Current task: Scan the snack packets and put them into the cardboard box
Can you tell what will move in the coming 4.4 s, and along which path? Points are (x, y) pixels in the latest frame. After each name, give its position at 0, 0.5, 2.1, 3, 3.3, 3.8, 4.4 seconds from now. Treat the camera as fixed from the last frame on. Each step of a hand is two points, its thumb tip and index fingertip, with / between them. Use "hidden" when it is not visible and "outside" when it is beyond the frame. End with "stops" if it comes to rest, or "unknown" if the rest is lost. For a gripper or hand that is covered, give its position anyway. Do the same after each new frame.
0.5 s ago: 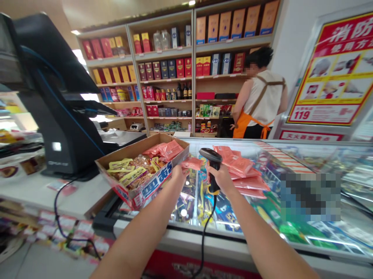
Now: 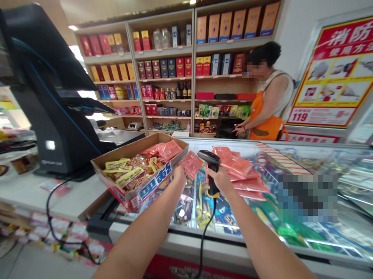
black handheld barcode scanner: (212, 169) (214, 170) (196, 156) (235, 167) (221, 164) (223, 170) (226, 169)
pink snack packet: (191, 164) (193, 165) (156, 145) stops
pink snack packet: (238, 166) (238, 166) (238, 166) (218, 162) (202, 160) (195, 159) (195, 155)
left hand: (185, 163)/(184, 162) (180, 160)/(183, 161) (168, 131)/(163, 127) (212, 164)/(213, 162) (195, 160)/(193, 158) (191, 161)/(186, 167) (185, 155)/(184, 158)
right hand: (203, 167)/(208, 173) (203, 170)/(211, 174) (186, 155)/(191, 158) (229, 163)/(228, 165) (216, 161)/(217, 162) (215, 167)/(215, 168) (216, 166)/(219, 169)

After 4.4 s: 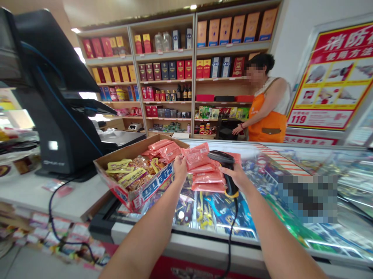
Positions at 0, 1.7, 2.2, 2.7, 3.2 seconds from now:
black handheld barcode scanner: (227, 170) (212, 158) (227, 167) stops
pink snack packet: (196, 157) (161, 141) stops
pink snack packet: (204, 167) (204, 167) (201, 167) (202, 162) (197, 156)
left hand: (186, 156)/(185, 159) (184, 141)/(182, 140) (191, 166)/(191, 171) (190, 160)/(188, 164) (185, 157)/(184, 162)
right hand: (217, 167)/(220, 170) (203, 157)/(208, 160) (218, 163)/(222, 169) (217, 165)/(221, 170) (217, 166)/(219, 168)

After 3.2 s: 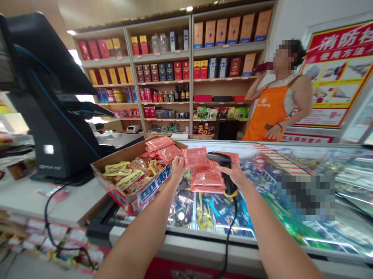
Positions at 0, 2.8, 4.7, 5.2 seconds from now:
black handheld barcode scanner: (225, 170) (227, 165) (195, 150) (213, 160)
pink snack packet: (195, 157) (163, 146) hidden hidden
pink snack packet: hidden (197, 151) hidden (159, 142)
left hand: (183, 158)/(182, 163) (196, 149)/(197, 151) unknown
right hand: (215, 166)/(217, 168) (218, 161)/(222, 167) (185, 149)/(191, 153) (204, 159)/(208, 161)

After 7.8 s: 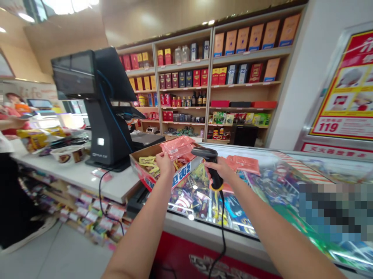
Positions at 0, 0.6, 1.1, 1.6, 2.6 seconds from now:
black handheld barcode scanner: (211, 164) (220, 170) (243, 176) (240, 178) (238, 180)
pink snack packet: (177, 147) (168, 162) stops
pink snack packet: (225, 182) (225, 182) (227, 184) (224, 179) (213, 162)
left hand: (168, 150)/(167, 151) (192, 158)/(192, 152) (215, 178)/(209, 176) (212, 172)/(210, 173) (200, 162)/(201, 164)
right hand: (203, 164)/(206, 167) (212, 169)/(215, 172) (234, 173)/(235, 173) (231, 176)/(234, 178) (229, 178)/(229, 179)

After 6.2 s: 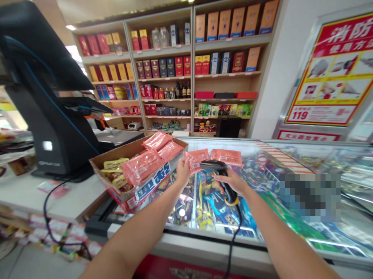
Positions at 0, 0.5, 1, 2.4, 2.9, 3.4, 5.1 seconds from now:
black handheld barcode scanner: (223, 177) (202, 165) (182, 168) (218, 162) (222, 172) (219, 180) (179, 167)
pink snack packet: (196, 160) (172, 157) (140, 154) (138, 155) (138, 155) (138, 155) hidden
pink snack packet: (227, 157) (227, 157) (227, 157) hidden (198, 169) (189, 158) (139, 150)
pink snack packet: hidden hidden hidden hidden (199, 181) (196, 174) hidden
right hand: (213, 177)/(216, 179) (192, 166)/(195, 167) (173, 168)/(176, 169) (213, 161)/(214, 162) (215, 168)/(214, 170) (211, 177)/(210, 179) (171, 168)/(173, 166)

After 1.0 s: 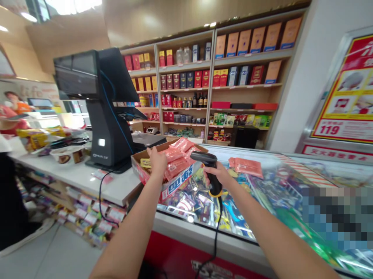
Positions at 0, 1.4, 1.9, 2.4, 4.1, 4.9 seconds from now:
black handheld barcode scanner: (210, 169) (238, 170) (244, 178) (242, 184) (208, 168) (234, 176)
pink snack packet: (246, 166) hidden (219, 173) (212, 163) (171, 151) (170, 152)
pink snack packet: hidden hidden (223, 184) (220, 177) hidden (217, 174)
right hand: (203, 168)/(204, 170) (233, 168)/(233, 170) (238, 174)/(236, 176) (235, 181)/(233, 183) (202, 168)/(201, 167) (227, 173)/(230, 178)

